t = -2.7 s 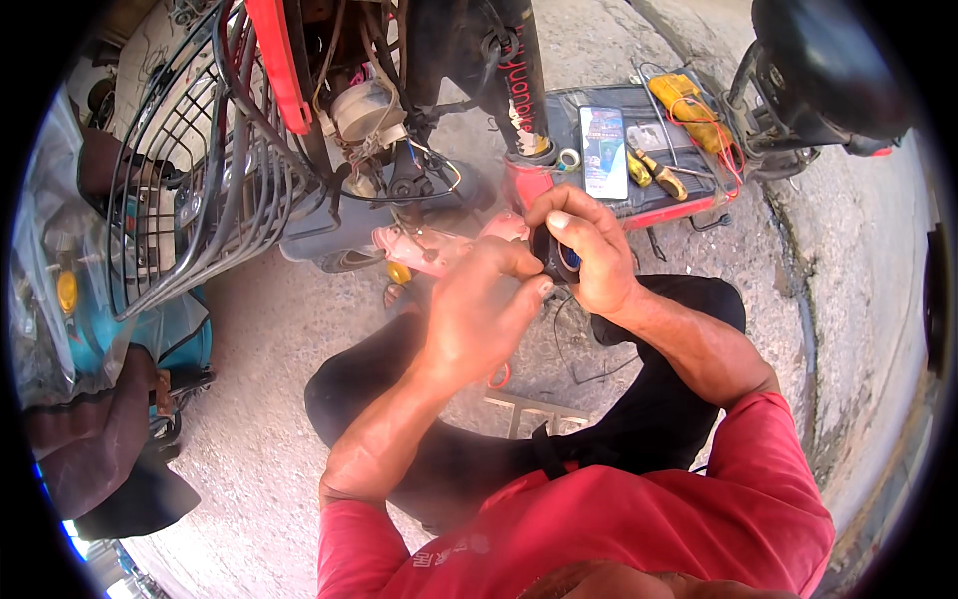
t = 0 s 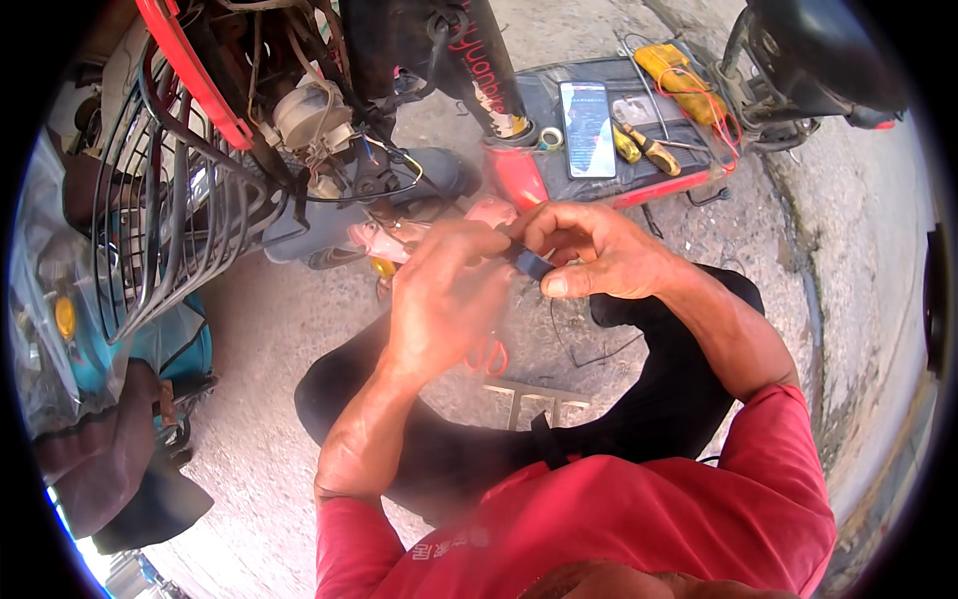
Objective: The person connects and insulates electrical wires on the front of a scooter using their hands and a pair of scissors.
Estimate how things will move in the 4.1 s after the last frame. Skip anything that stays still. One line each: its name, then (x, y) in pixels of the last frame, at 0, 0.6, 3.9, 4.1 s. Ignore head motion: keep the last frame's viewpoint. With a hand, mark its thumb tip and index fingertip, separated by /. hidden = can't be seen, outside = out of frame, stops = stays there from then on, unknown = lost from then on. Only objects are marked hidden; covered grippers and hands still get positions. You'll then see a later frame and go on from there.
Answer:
right hand: (547, 294)/(529, 257) (528, 279)/(524, 249) (522, 299)/(529, 275) (529, 302)/(532, 278)

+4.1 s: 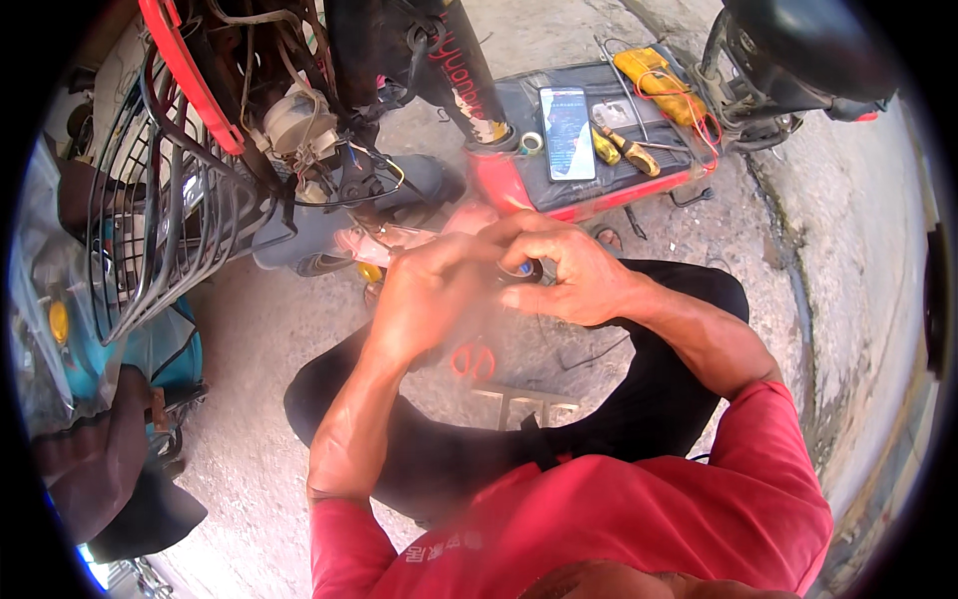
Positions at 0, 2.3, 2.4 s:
left hand: (470, 268)/(493, 254) (469, 270)/(476, 230) (470, 270)/(476, 231)
right hand: (509, 302)/(512, 278) (536, 260)/(498, 256) (534, 259)/(498, 255)

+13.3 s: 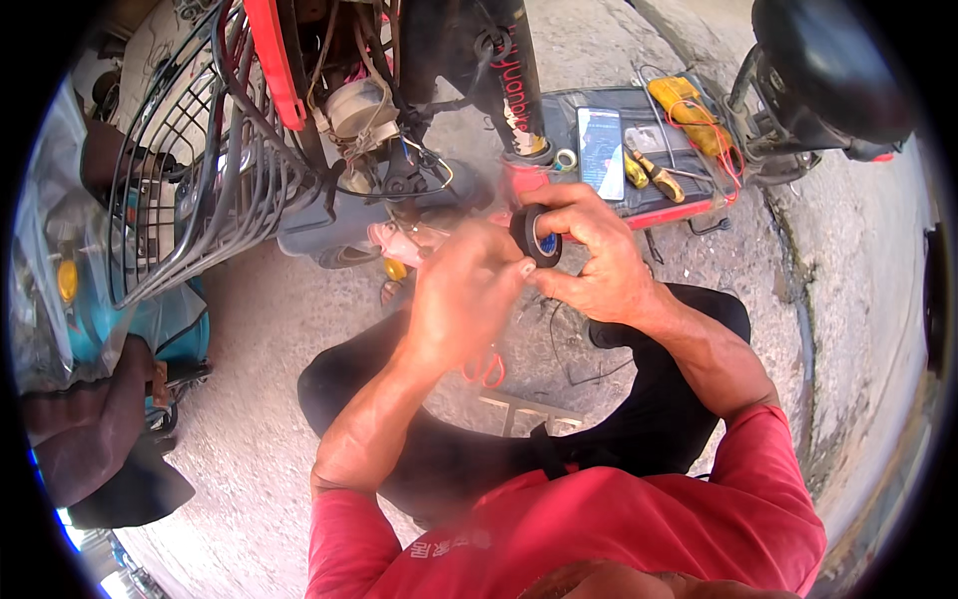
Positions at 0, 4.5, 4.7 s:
left hand: (524, 268)/(512, 252) (522, 267)/(501, 216) (524, 268)/(501, 219)

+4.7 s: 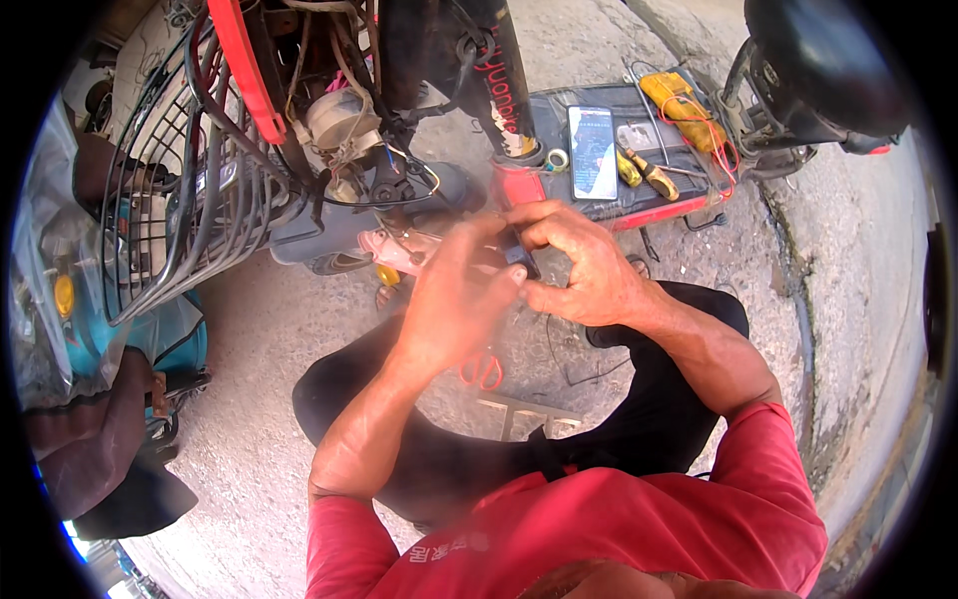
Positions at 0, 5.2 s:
roll of black electrical tape: (518, 255) (527, 295)
left hand: (516, 274)/(492, 224) (524, 310)/(496, 281)
right hand: (528, 288)/(528, 245) (528, 318)/(530, 289)

